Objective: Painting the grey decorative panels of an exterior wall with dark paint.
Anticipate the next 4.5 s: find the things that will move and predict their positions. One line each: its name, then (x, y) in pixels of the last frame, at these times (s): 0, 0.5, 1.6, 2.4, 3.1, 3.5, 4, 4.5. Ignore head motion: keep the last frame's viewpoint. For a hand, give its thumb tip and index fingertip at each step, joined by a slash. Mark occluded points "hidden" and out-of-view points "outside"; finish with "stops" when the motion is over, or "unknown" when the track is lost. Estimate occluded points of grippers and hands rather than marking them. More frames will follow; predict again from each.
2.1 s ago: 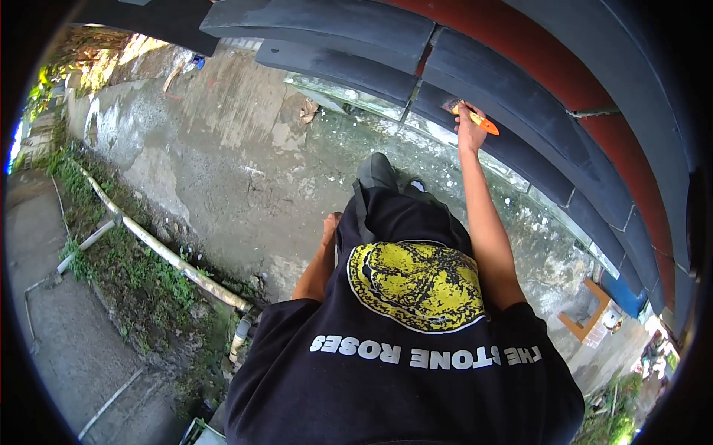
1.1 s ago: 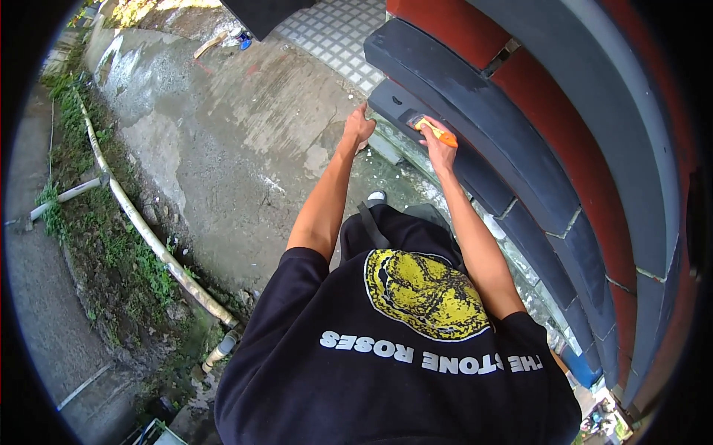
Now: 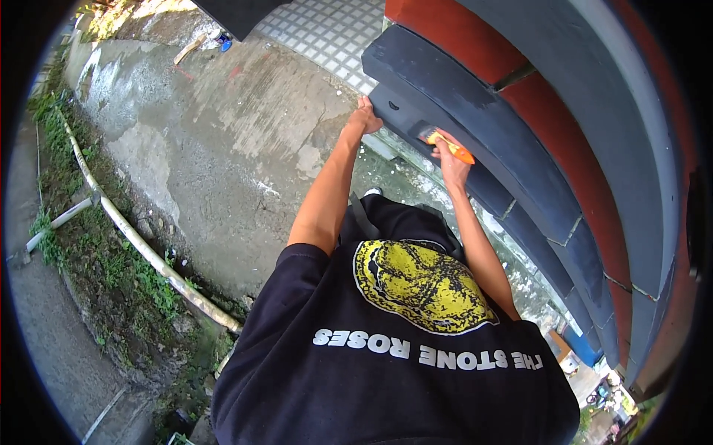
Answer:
orange-handled paintbrush: (448, 145) (440, 152) (462, 171) (455, 142) (463, 155) (458, 150) (452, 145) (448, 161)
left hand: (378, 121)/(363, 95) (383, 123)/(365, 96) (376, 117)/(361, 94) (378, 120)/(366, 97) (373, 117)/(361, 97) (374, 117)/(360, 97) (370, 109)/(360, 94) (363, 104)/(365, 102)
right hand: (442, 143)/(441, 135) (441, 150)/(442, 139) (453, 166)/(454, 156) (450, 139)/(451, 137) (468, 156)/(467, 155) (463, 153)/(460, 153) (461, 151)/(456, 149) (461, 159)/(456, 160)

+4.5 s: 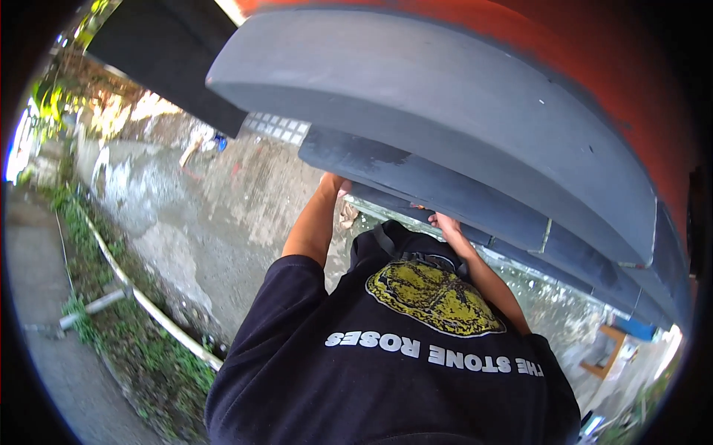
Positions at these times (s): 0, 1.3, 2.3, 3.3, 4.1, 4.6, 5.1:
orange-handled paintbrush: (424, 209) (477, 237) (454, 225) (420, 211) (372, 202) (396, 217) (379, 202)
left hand: (339, 181)/(342, 178) (341, 189)/(346, 174) (334, 201)/(331, 174) (323, 199)/(337, 176) (332, 187)/(342, 175) (334, 193)/(345, 179) (336, 185)/(345, 174)
right hand: (436, 203)/(432, 205) (475, 232)/(480, 230) (450, 231)/(458, 221) (414, 201)/(416, 199) (370, 199)/(374, 195) (385, 209)/(392, 203) (373, 197)/(378, 191)

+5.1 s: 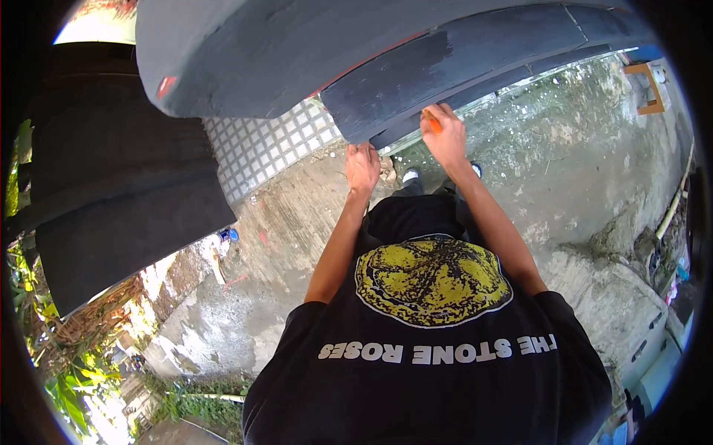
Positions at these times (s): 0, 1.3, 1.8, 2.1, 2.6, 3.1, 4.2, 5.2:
orange-handled paintbrush: (431, 121) (378, 137) (391, 139) (434, 112) (372, 144) (410, 130) (437, 122) (379, 132)
left hand: (371, 151)/(366, 135) (378, 176)/(373, 165) (390, 174)/(380, 151) (392, 174)/(373, 151) (392, 172)/(374, 149) (389, 175)/(373, 152) (388, 178)/(375, 151) (389, 178)/(378, 157)
right hand: (422, 123)/(419, 113) (377, 142)/(374, 134) (394, 140)/(392, 131) (427, 113)/(425, 113) (376, 143)/(372, 138) (413, 127)/(409, 121) (427, 123)/(428, 119) (377, 128)/(382, 123)

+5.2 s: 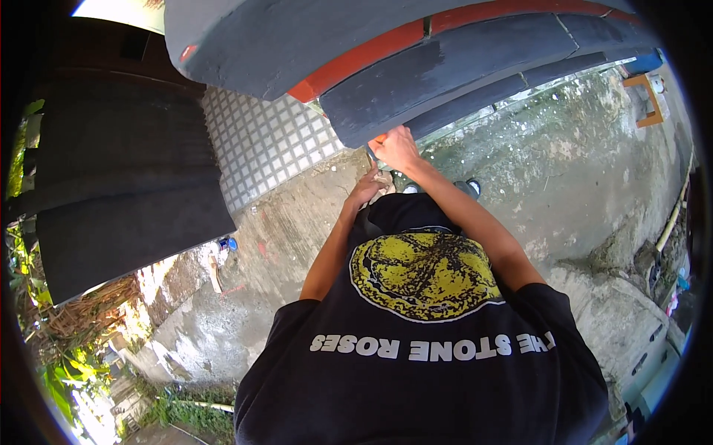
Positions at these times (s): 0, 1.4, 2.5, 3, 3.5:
orange-handled paintbrush: (378, 140) (444, 118) (480, 98) (449, 113) (461, 113)
right hand: (376, 136)/(381, 132) (430, 112)/(431, 110) (466, 98)/(466, 94) (435, 107)/(437, 107) (455, 111)/(456, 105)

